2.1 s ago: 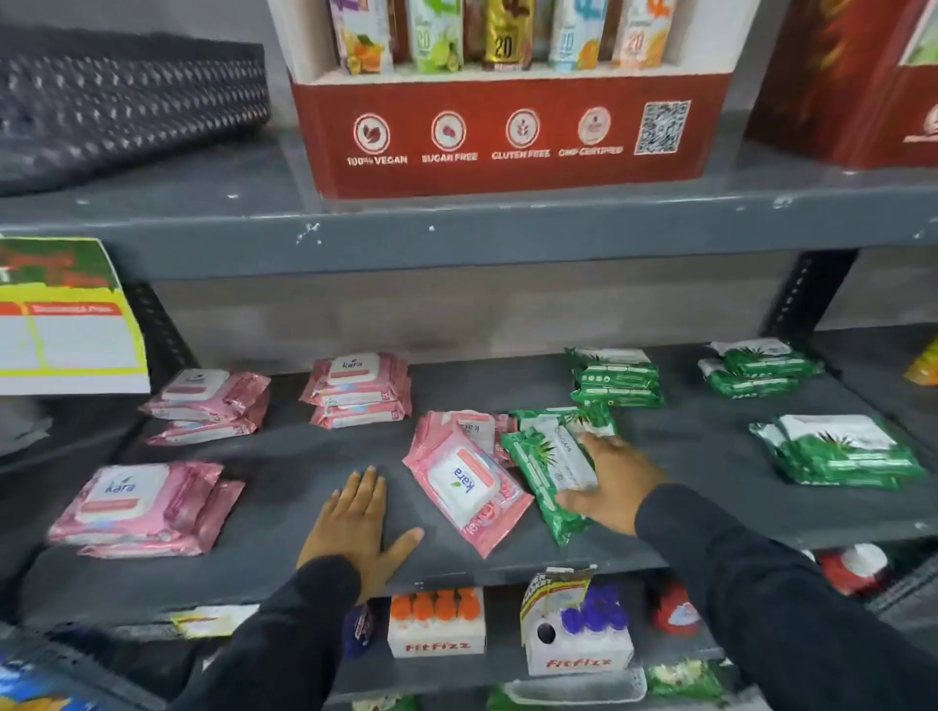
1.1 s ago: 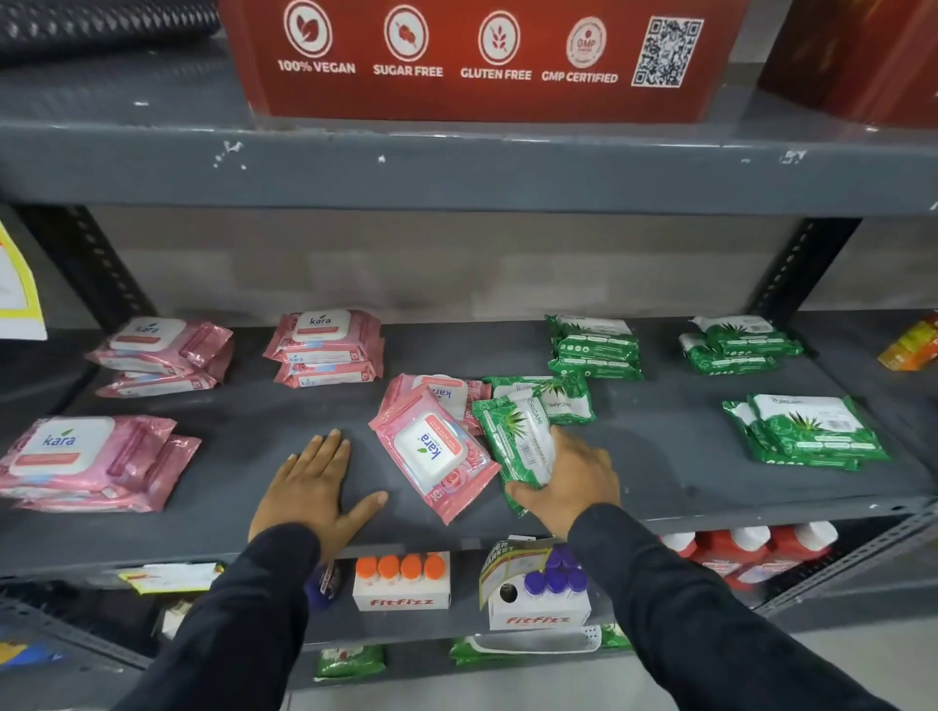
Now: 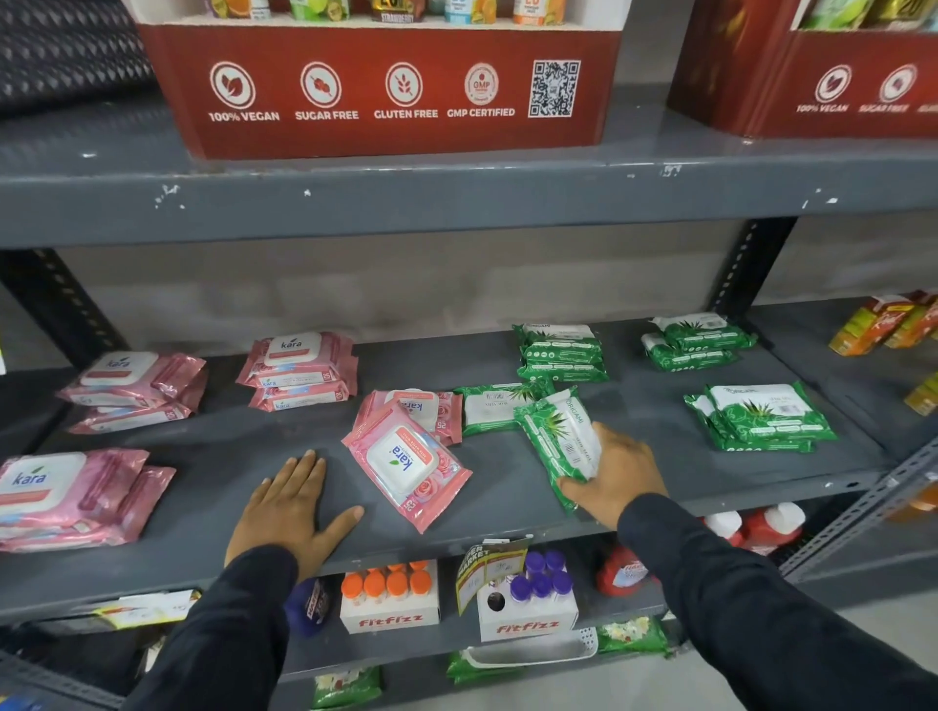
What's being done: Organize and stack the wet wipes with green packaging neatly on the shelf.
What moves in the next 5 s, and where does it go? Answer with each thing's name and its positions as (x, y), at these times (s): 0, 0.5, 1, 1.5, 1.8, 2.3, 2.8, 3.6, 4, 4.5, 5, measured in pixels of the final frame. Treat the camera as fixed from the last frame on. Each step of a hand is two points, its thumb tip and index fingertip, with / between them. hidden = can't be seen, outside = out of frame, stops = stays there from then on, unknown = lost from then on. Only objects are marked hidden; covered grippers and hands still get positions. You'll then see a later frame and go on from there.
green wet wipes pack: (563, 441) (599, 440) (586, 451) (580, 454) (583, 451) (596, 463) (585, 447) (591, 451) stops
green wet wipes pack: (503, 405) (503, 405) (503, 405) (503, 405) (503, 405) (503, 405) (503, 405) (503, 405) (505, 406) (508, 412) (565, 408)
right hand: (560, 481)/(581, 452) (570, 454)/(624, 430) (611, 464)/(578, 409) (616, 471)/(569, 420) (610, 478)/(575, 413) (565, 475)/(600, 419) (619, 448)/(615, 431) (602, 421)/(573, 368) (524, 422)/(496, 376) (526, 431)/(500, 389) (594, 433)/(561, 383)

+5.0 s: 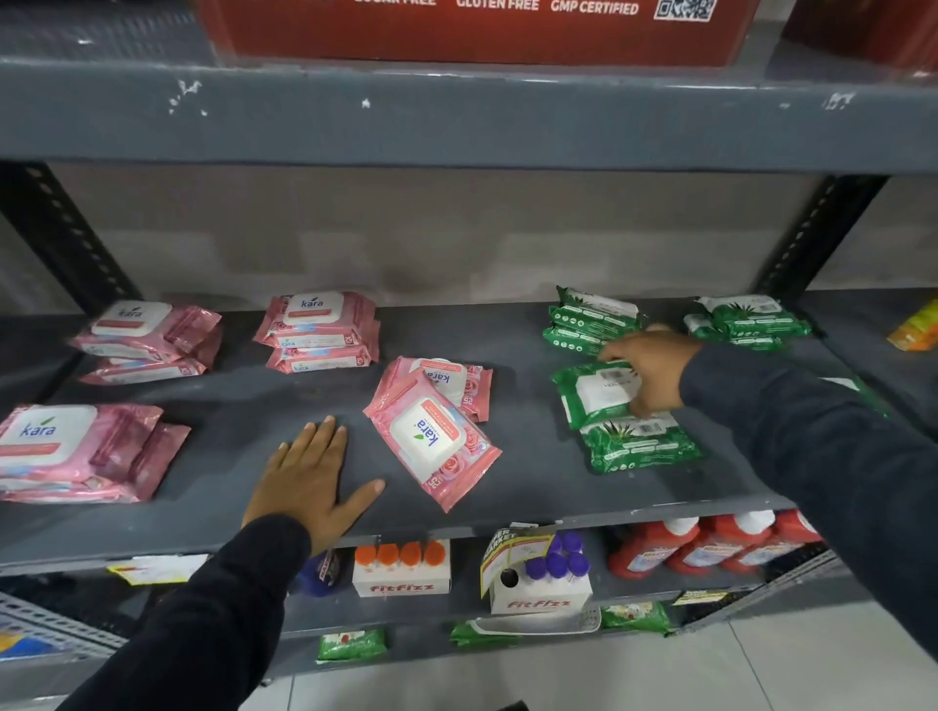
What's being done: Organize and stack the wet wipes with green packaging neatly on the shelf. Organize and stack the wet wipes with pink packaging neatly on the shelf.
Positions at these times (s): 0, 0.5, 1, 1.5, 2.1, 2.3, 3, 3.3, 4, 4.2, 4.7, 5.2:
green wet wipes pack: (607, 390) (623, 413) (640, 420) (621, 412) stops
pink Kara wet wipes pack: (432, 438) (432, 438) (432, 438) (432, 438) (432, 438) (432, 438) (432, 438) (432, 438) (434, 443) (428, 440) (358, 450) (296, 453)
left hand: (379, 479)/(340, 424) (379, 480)/(341, 424) (380, 480)/(340, 425) (380, 479)/(338, 424) (379, 473)/(338, 419) (382, 483)/(342, 427) (381, 479)/(341, 423) (380, 480)/(340, 423) (379, 479)/(336, 419) (360, 477)/(318, 422) (269, 525)/(218, 461) (281, 535)/(220, 462)
right hand: (635, 419)/(600, 362) (652, 440)/(610, 380) (603, 409)/(610, 341) (658, 438)/(613, 378) (593, 342)/(605, 274) (589, 349)/(604, 275) (608, 365)/(589, 292) (607, 367)/(589, 284) (421, 450)/(431, 386) (399, 485)/(440, 380) (368, 495)/(380, 402) (321, 488)/(317, 397)

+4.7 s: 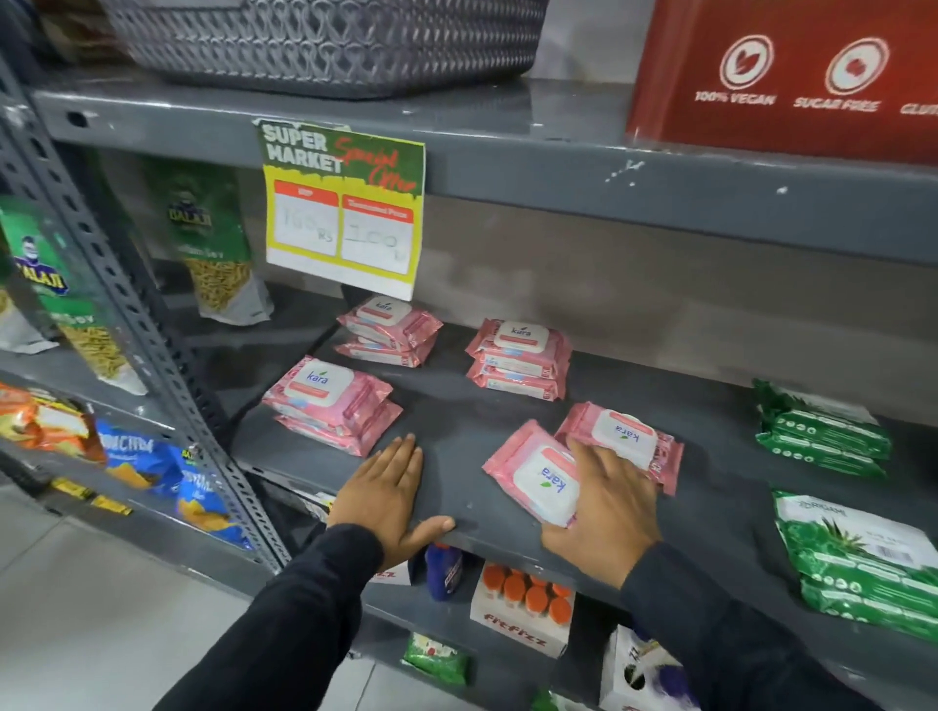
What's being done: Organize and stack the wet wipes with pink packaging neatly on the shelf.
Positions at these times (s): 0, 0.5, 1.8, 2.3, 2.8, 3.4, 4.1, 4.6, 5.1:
pink Kara wet wipes pack: (545, 478) (490, 461) (484, 464) (489, 462) (486, 477) stops
pink Kara wet wipes pack: (623, 443) (623, 443) (623, 443) (623, 443) (627, 449) (493, 425) (492, 433) (503, 445) (493, 439)
left hand: (451, 516)/(418, 443) (456, 528)/(418, 445) (458, 544)/(420, 441) stops
right hand: (542, 524)/(569, 440) (498, 501)/(510, 416) (500, 493)/(499, 442) (515, 477)/(535, 405) (623, 478)/(612, 405) (490, 457)/(492, 384) (508, 475)/(526, 379) (562, 440)/(481, 408) (519, 467)/(491, 392)

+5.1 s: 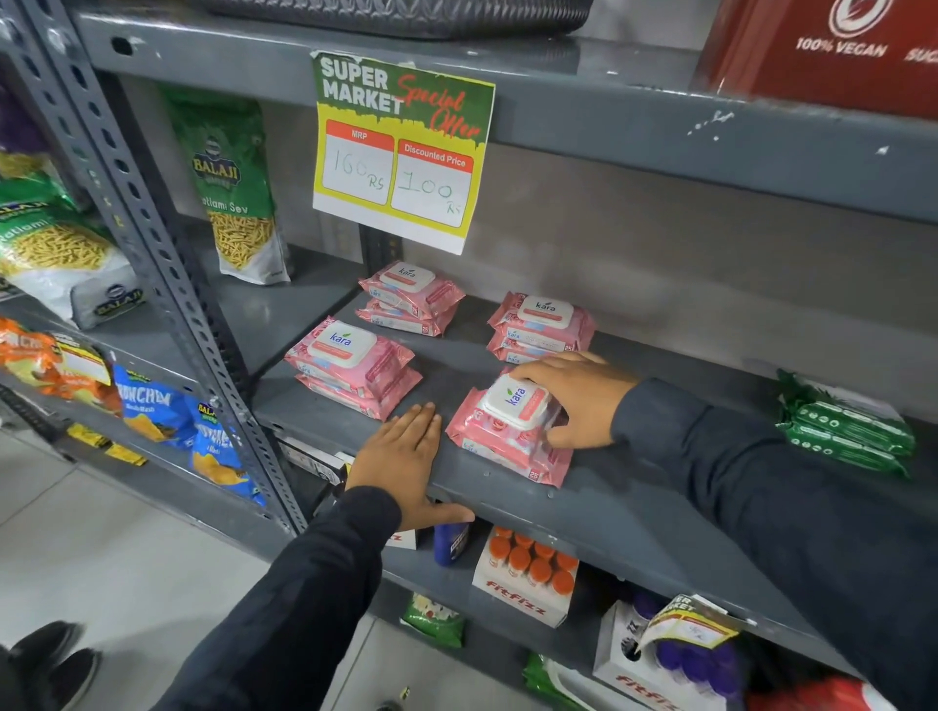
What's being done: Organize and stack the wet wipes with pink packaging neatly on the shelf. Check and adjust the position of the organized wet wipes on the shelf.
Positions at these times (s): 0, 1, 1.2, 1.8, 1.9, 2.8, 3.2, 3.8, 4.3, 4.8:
left hand: (474, 510)/(438, 414) (474, 509)/(438, 413) (474, 509)/(438, 414) (474, 511)/(438, 413) (473, 512)/(438, 412) (470, 510)/(442, 407) (473, 509)/(441, 408) (470, 511)/(435, 412) (553, 578)/(527, 498) (809, 503)/(798, 505)
right hand: (539, 440)/(514, 364) (504, 455)/(554, 369) (513, 473)/(553, 374) (530, 379)/(568, 321) (544, 349)/(569, 300) (552, 376)/(565, 307) (549, 377)/(569, 314) (602, 370)/(624, 286) outside outside

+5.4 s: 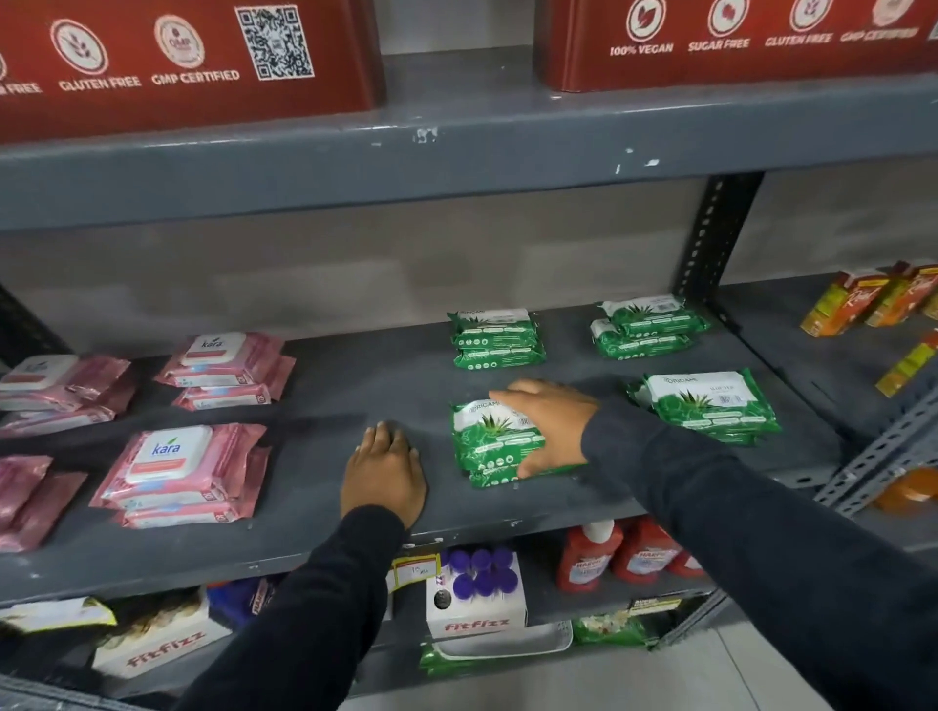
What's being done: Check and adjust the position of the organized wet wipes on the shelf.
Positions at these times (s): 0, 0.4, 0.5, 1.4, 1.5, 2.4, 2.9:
left hand: (408, 454)/(398, 452) (407, 454)/(397, 450) (407, 454)/(397, 448) (292, 535)/(297, 513) (197, 573)/(210, 549) (107, 629)/(87, 572) (100, 644)/(90, 579)
right hand: (514, 474)/(492, 389) (515, 454)/(514, 372) (558, 392)/(575, 336) (543, 352)/(568, 325) (423, 358)/(442, 321) (91, 480)/(125, 420) outside

